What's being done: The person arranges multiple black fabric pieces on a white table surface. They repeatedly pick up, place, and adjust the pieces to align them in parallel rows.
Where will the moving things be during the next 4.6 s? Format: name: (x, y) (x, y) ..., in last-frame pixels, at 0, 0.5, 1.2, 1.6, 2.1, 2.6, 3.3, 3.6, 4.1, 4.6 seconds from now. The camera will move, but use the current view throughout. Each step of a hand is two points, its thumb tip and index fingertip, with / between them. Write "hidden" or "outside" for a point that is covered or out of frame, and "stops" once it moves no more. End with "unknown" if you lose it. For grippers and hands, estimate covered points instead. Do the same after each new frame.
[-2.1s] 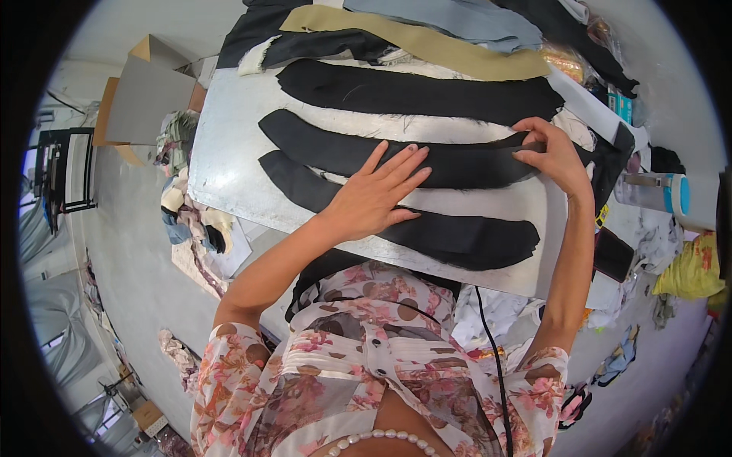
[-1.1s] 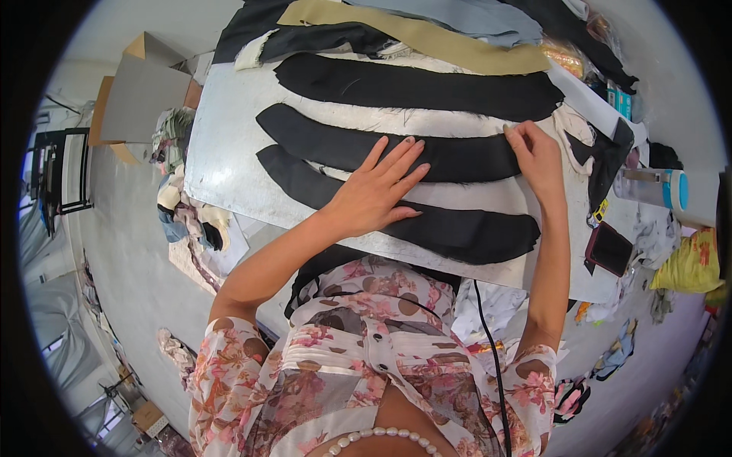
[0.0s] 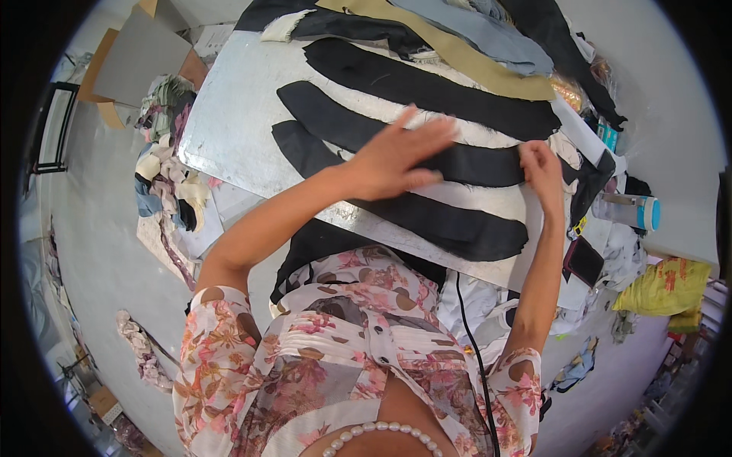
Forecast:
sheer black interfacing strip: (372, 133) (400, 148) (400, 148) (400, 148) (400, 148) (400, 148) hidden hidden hidden hidden
black fabric strip: (432, 91) (432, 91) (432, 91) (443, 97) (421, 93) (463, 110) (398, 150) (395, 148) (406, 151) (420, 157)
left hand: (428, 172)/(449, 131) (276, 86)/(283, 72) (325, 71)/(342, 68) (311, 74)/(322, 69) (338, 37)/(355, 41) (366, 49)/(362, 61) (305, 91)/(295, 107) (302, 94)/(289, 98) (351, 110)/(343, 75) (405, 143)/(407, 98)
right hand: (524, 146)/(524, 150) (403, 71)/(404, 68) (365, 41)/(367, 42) (352, 50)/(355, 49) (378, 49)/(368, 28) (562, 168)/(568, 152) (464, 179)/(470, 164) (461, 171)/(467, 157) (458, 165)/(467, 147) (468, 167)/(477, 145)

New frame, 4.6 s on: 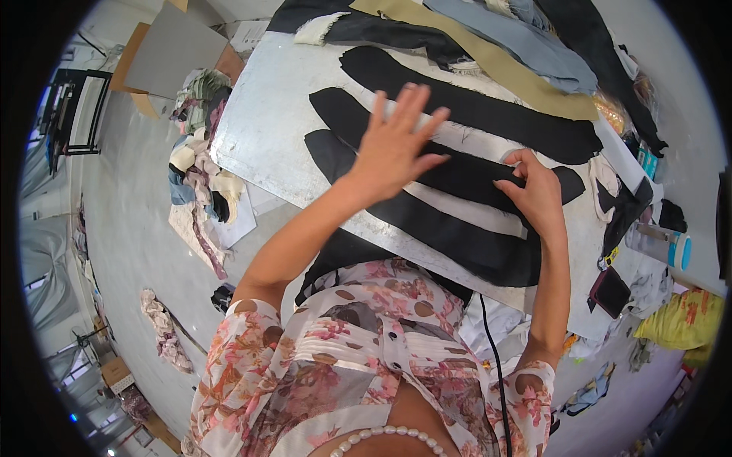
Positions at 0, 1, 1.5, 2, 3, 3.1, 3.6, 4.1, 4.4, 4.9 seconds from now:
black fabric strip: (452, 174) (433, 162) (431, 160) (449, 163) stops
sheer black interfacing strip: (414, 219) (414, 219) (414, 219) (414, 219) (420, 200) (421, 199) (419, 197) (417, 185) (440, 201) (539, 256)
left hand: (437, 157)/(441, 110) (506, 202)/(518, 159) (505, 202)/(518, 165) (496, 180)/(504, 148) (343, 149)/(332, 116) (342, 149)/(332, 115) (334, 155)/(324, 138) (327, 164)/(323, 165) (309, 159)/(305, 162) (293, 155)/(289, 159)
right hand: (500, 185)/(512, 163) (566, 193)/(575, 173) (571, 173)/(571, 170) (514, 176)/(516, 172) (371, 140)/(371, 140) (387, 137)/(381, 142) (386, 145)/(381, 143) (431, 131)/(422, 127) (495, 151)/(476, 145) (612, 293)/(615, 286)

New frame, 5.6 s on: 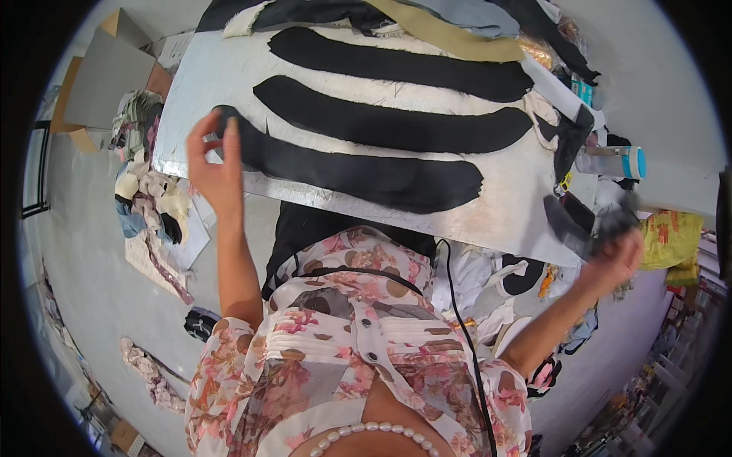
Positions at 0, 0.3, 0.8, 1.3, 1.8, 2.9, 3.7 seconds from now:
sheer black interfacing strip: (587, 228) (517, 186) (422, 150) (408, 136) (381, 131) (385, 129) (401, 137)
left hand: (237, 126)/(224, 115) (400, 154)/(417, 141) (344, 96)/(364, 100) (285, 66)/(306, 77) (278, 98)/(277, 107) (322, 89)/(314, 59) (390, 114)/(397, 76)
right hand: (629, 238)/(630, 230) (459, 145)/(466, 144) (413, 149)/(413, 101) (432, 172)/(421, 129) (425, 162)/(421, 131) (431, 134)/(429, 109) (451, 131)/(456, 108)

